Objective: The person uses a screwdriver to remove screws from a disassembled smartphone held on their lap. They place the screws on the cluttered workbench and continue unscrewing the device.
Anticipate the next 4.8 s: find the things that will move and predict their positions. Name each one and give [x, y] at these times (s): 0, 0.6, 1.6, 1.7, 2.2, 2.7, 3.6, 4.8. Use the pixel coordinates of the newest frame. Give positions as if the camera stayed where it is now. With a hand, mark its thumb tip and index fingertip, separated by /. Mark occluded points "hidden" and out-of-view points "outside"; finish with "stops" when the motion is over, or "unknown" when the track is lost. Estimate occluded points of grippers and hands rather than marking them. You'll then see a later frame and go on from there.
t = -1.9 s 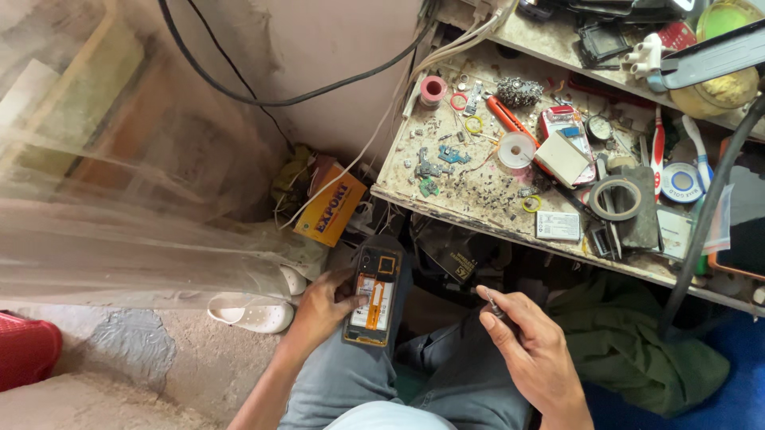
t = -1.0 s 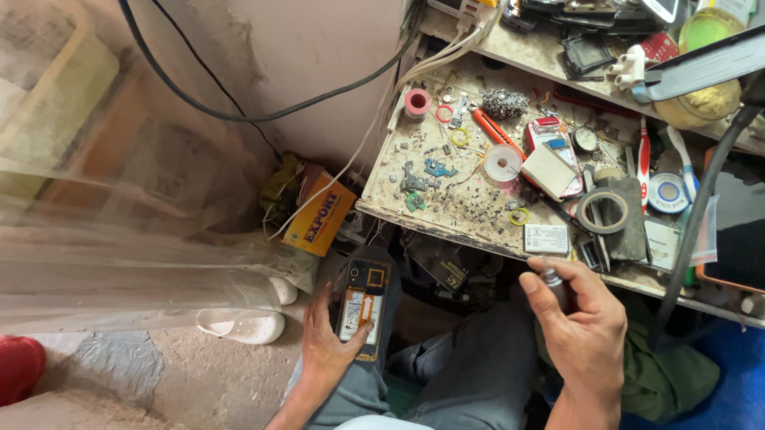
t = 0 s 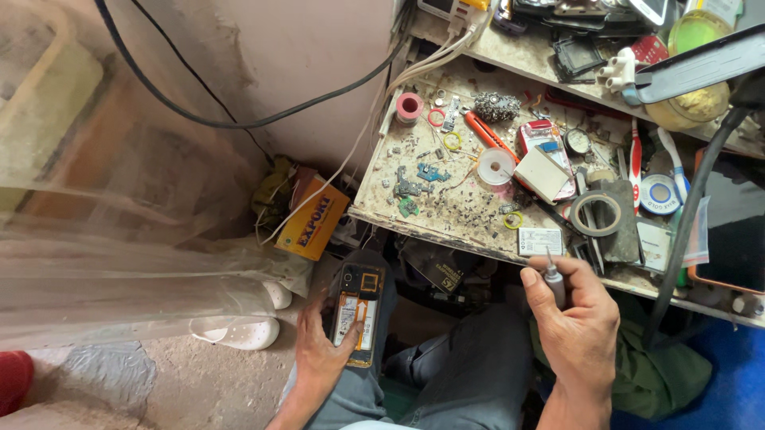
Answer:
precision screwdriver: [555, 283] [555, 277] [545, 265] [543, 266] [530, 261] [528, 262] [463, 219] [442, 203]
right hand: [527, 272]/[535, 260] [525, 262]/[527, 254] [518, 252]/[518, 239] [518, 253]/[515, 238] [511, 254]/[511, 225] [509, 254]/[509, 227] [443, 214]/[443, 197] [423, 201]/[434, 188]

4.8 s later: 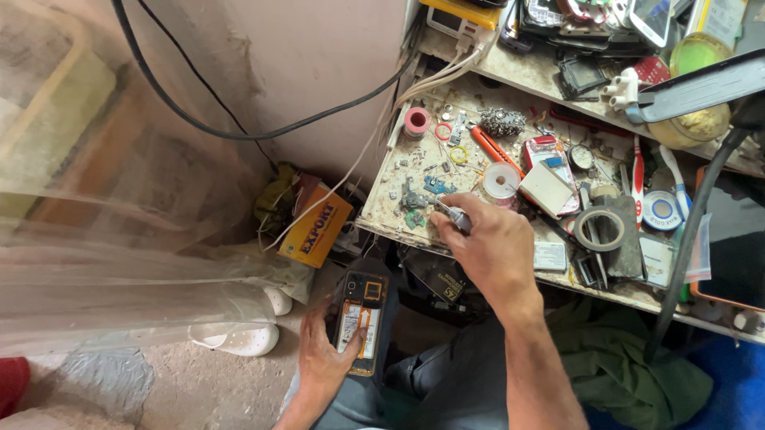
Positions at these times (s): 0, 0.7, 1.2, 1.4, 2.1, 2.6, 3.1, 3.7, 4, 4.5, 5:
precision screwdriver: [458, 219] [474, 219] [483, 214] [472, 220] [516, 201] [626, 190] [644, 201] [518, 197] [510, 191] [435, 327] [445, 351]
small white plastic spool: [501, 180] [501, 180] [501, 180] [501, 180] [506, 179] [599, 153] [612, 188] stops
left hand: [362, 332]/[327, 298] [362, 332]/[327, 298] [363, 331]/[328, 297] [362, 332]/[326, 297] [362, 329]/[326, 296] [361, 332]/[326, 298] [361, 332]/[328, 296] [362, 330]/[326, 297] [361, 328]/[325, 294] [390, 357]/[384, 331] [395, 359]/[394, 348]
right hand: [439, 216]/[450, 203] [457, 214]/[458, 199] [463, 208]/[467, 191] [465, 220]/[461, 202] [501, 205]/[511, 179] [601, 174]/[614, 168] [634, 203]/[641, 188] [501, 198]/[515, 188] [498, 192]/[513, 181] [411, 333]/[414, 340] [417, 353]/[406, 351]

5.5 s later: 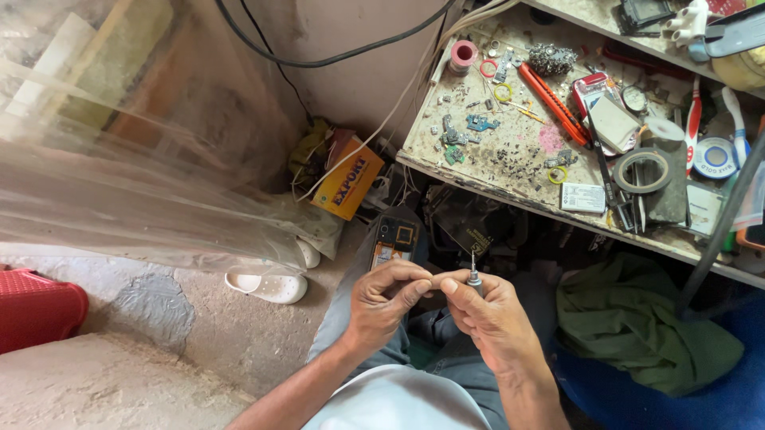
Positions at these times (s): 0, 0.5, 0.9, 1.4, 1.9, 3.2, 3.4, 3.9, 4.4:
disassembled smartphone: [393, 251] [393, 251] [393, 251] [393, 251] [393, 251] [369, 253] stops
precision screwdriver: [475, 282] [443, 318] [452, 338] [449, 341] [450, 344] [440, 349] [422, 351] [406, 348] [394, 346]
left hand: [426, 285]/[429, 280] [393, 289]/[398, 293] [389, 308]/[396, 306] [393, 317]/[401, 311] [393, 319]/[401, 314] [363, 272]/[371, 238] [356, 278]/[372, 225] [358, 289]/[365, 225] [363, 292]/[368, 226]
right hand: [447, 282]/[434, 286] [435, 333]/[428, 290] [436, 343]/[441, 325] [430, 342]/[436, 329] [430, 346]/[435, 331] [424, 351]/[428, 338] [406, 352]/[410, 340] [386, 350]/[388, 336] [381, 354]/[383, 339]

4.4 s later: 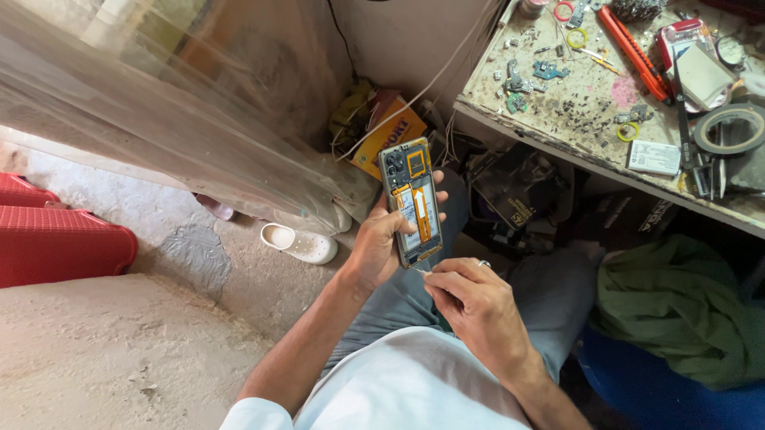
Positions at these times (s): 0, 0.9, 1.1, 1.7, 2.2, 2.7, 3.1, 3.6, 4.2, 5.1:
disassembled smartphone: [411, 202] [413, 206] [416, 207] [413, 207] [412, 207] [411, 206] [410, 206] [419, 190] [394, 194] [385, 203]
precision screwdriver: [439, 282] [440, 286] [440, 286] [439, 284] [437, 282] [440, 283] [435, 279] [487, 255] [454, 286] [466, 292]
left hand: [409, 230]/[419, 167] [412, 236]/[424, 177] [416, 238]/[427, 177] [411, 240]/[422, 179] [412, 238]/[422, 178] [412, 234]/[420, 174] [413, 235]/[419, 172] [416, 189]/[411, 153] [383, 166]/[411, 137] [369, 189]/[397, 138]
right hand: [425, 289]/[429, 274] [424, 292]/[433, 271] [426, 291]/[435, 270] [422, 287]/[431, 268] [422, 280]/[430, 258] [421, 291]/[430, 244] [421, 279]/[429, 250] [458, 251]/[463, 239] [421, 275]/[436, 255] [438, 264]/[445, 254]

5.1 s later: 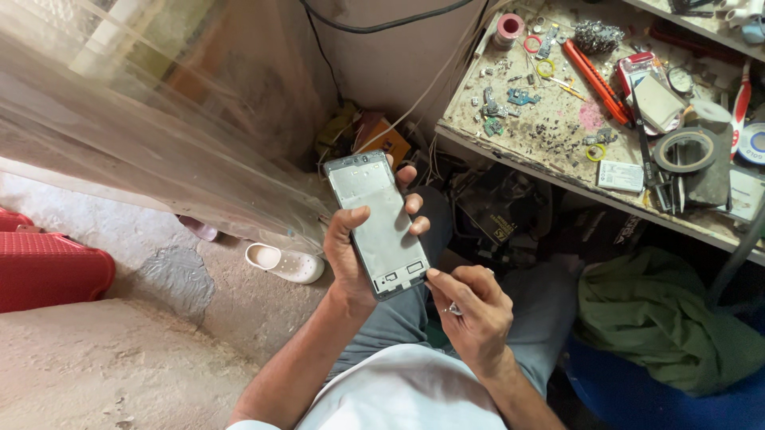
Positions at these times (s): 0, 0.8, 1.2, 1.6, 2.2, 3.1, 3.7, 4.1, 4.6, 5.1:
disassembled smartphone: [377, 223] [448, 170] [447, 183] [461, 249] [452, 238] [457, 272] [456, 270] [439, 250] [432, 247] [432, 240]
precision screwdriver: [455, 308] hidden hidden [523, 326] [510, 307] [515, 286] [515, 283] [516, 273] [619, 252] [620, 154]
left hand: [361, 211]/[386, 161] [423, 185]/[417, 138] [441, 214]/[436, 178] [438, 266]/[451, 240] [432, 255]/[444, 229] [445, 277]/[456, 257] [445, 274]/[455, 255] [428, 255]/[438, 240] [424, 249]/[421, 231] [417, 238]/[407, 212]

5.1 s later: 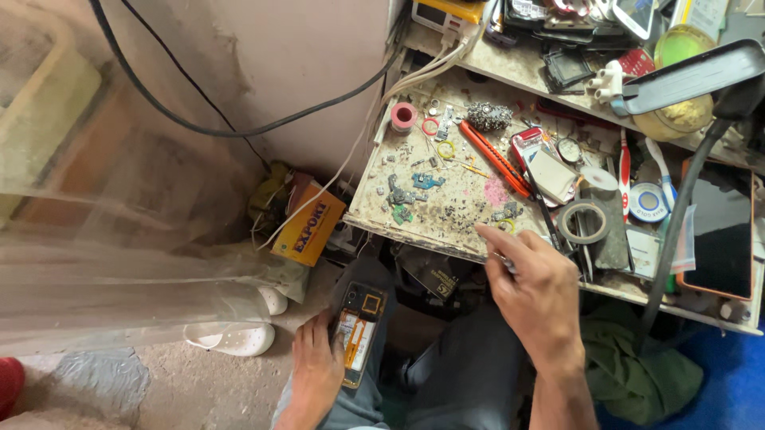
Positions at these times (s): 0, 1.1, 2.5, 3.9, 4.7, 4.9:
precision screwdriver: [508, 264] [495, 235] [479, 247] [511, 254] [492, 245] [495, 248]
right hand: [489, 248]/[480, 225] [478, 230]/[469, 208] [466, 244]/[449, 223] [498, 263]/[496, 228] [480, 252]/[484, 235] [485, 257]/[488, 235]

